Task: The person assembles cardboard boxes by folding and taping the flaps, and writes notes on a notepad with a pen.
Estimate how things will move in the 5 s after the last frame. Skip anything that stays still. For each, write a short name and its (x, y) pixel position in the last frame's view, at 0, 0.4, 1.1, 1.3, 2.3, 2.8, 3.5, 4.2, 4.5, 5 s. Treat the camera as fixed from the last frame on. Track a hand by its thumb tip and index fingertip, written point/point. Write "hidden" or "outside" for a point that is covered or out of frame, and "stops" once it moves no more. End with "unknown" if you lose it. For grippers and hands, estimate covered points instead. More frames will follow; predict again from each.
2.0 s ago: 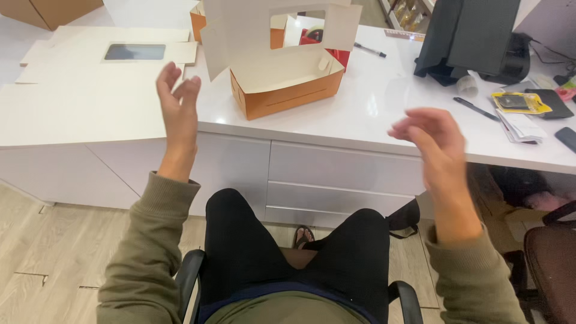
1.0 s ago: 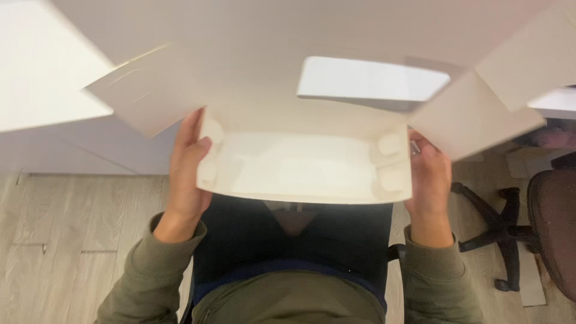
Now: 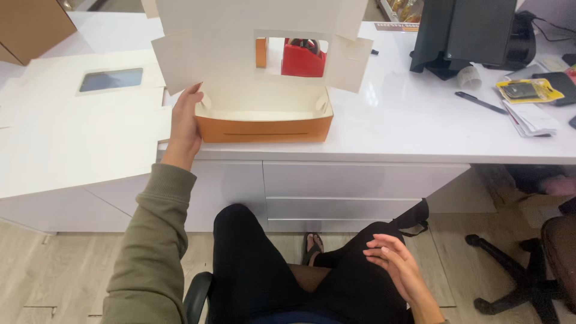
orange and white cardboard box with window lid: (263, 103) (273, 90) (235, 98) (211, 88) (205, 44) (205, 44) (205, 44) (205, 44) (205, 44) (210, 32)
flat white box blank with window: (79, 119) (79, 119) (79, 119) (79, 119) (98, 122) (80, 119) (52, 116) (67, 114) (64, 122) (51, 143)
left hand: (201, 96)/(203, 83) (198, 92)/(200, 89) (74, 186)/(102, 159) (57, 195)/(87, 166) (78, 207)/(81, 179) unknown
right hand: (384, 249)/(374, 238) (351, 156)/(360, 128) (277, 113)/(282, 99) (250, 108)/(258, 107) (247, 80)/(240, 57) (348, 113)/(344, 104) (347, 122)/(341, 117) (347, 125)/(340, 120) (269, 75)/(266, 52) (232, 40)/(226, 35)

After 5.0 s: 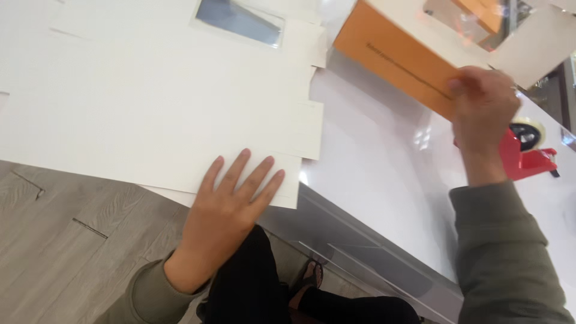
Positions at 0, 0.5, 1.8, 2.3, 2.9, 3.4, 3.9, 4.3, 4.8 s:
orange and white cardboard box with window lid: (423, 50) hidden (347, 31) (347, 31) (347, 31) (347, 31) (347, 31) (347, 31) hidden
orange and white cardboard box with window lid: (472, 18) (472, 18) (453, 52) (457, 70) (455, 93) stops
flat white box blank with window: (167, 90) (174, 71) (207, 71) (212, 79) (195, 85) outside outside outside outside
left hand: (258, 193)/(281, 174) (269, 188)/(279, 170) (251, 191)/(267, 169) (250, 191)/(267, 170) (267, 201)/(279, 192) outside outside outside outside

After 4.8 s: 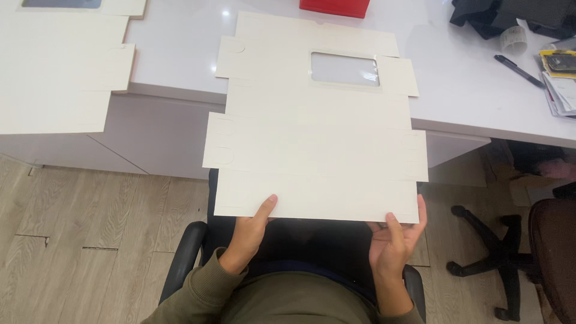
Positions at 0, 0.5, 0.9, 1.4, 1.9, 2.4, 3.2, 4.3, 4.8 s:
flat white box blank with window: (317, 121) (314, 125) (315, 125) (309, 124) (310, 120) (309, 120) (123, 74) (66, 55) (66, 55)
left hand: (274, 198)/(280, 195) (273, 203)/(279, 201) (273, 202)/(276, 189) (274, 204)/(279, 191) (271, 202)/(276, 198) (270, 201)/(274, 196) outside unknown
right hand: (389, 215)/(421, 198) (386, 220)/(416, 202) (385, 220)/(413, 202) (381, 221)/(408, 203) (376, 223)/(407, 207) (371, 223)/(399, 206) (354, 225)/(345, 221) outside unknown

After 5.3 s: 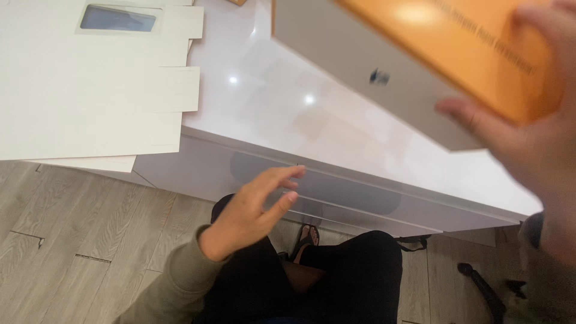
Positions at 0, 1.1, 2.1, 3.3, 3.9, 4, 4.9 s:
orange and white cardboard box with window lid: hidden (284, 106) (282, 90) (348, 72) (343, 70) stops
red tape dispenser: (379, 61) (379, 61) (410, 69) (484, 127) (479, 124) stops
left hand: (292, 197)/(300, 167) (249, 165)/(217, 131) (235, 123)/(198, 88) (289, 128)/(291, 126) (304, 137)/(308, 136) stops

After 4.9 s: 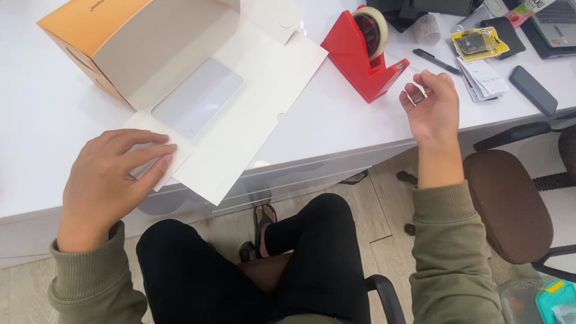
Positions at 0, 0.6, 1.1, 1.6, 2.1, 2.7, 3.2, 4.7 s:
orange and white cardboard box with window lid: (167, 56) (174, 62) (181, 47) stops
strip of clear tape: (414, 70) (386, 93) (235, 213) (212, 186) (236, 82) (220, 68) (228, 80) (225, 55)
left hand: (167, 154)/(172, 152) (162, 160)/(169, 152) (240, 261)/(227, 187) (192, 197)/(192, 189) (203, 58)/(221, 55) (205, 52)/(211, 57) (207, 57)/(199, 30) (201, 31)/(196, 37)
right hand: (421, 75)/(433, 87) (399, 98)/(417, 109) (257, 219)/(279, 225) (233, 191)/(233, 191) (243, 96)/(242, 86) (233, 86)/(232, 82) (238, 81)/(249, 75) (245, 73)/(246, 62)

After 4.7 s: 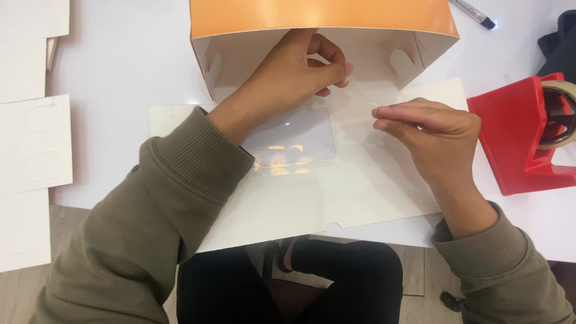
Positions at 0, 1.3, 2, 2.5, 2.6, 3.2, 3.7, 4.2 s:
strip of clear tape: (362, 97) (351, 114) (340, 130) stops
left hand: (349, 65)/(337, 67) (354, 88)/(360, 32) (336, 105)/(355, 48) (335, 105)/(360, 63) (335, 106)/(360, 63) (325, 105)/(361, 65) stops
right hand: (374, 122)/(382, 111) (356, 140)/(357, 134) (340, 149)/(364, 136) (338, 149)/(361, 139) (338, 150)/(360, 139) stops

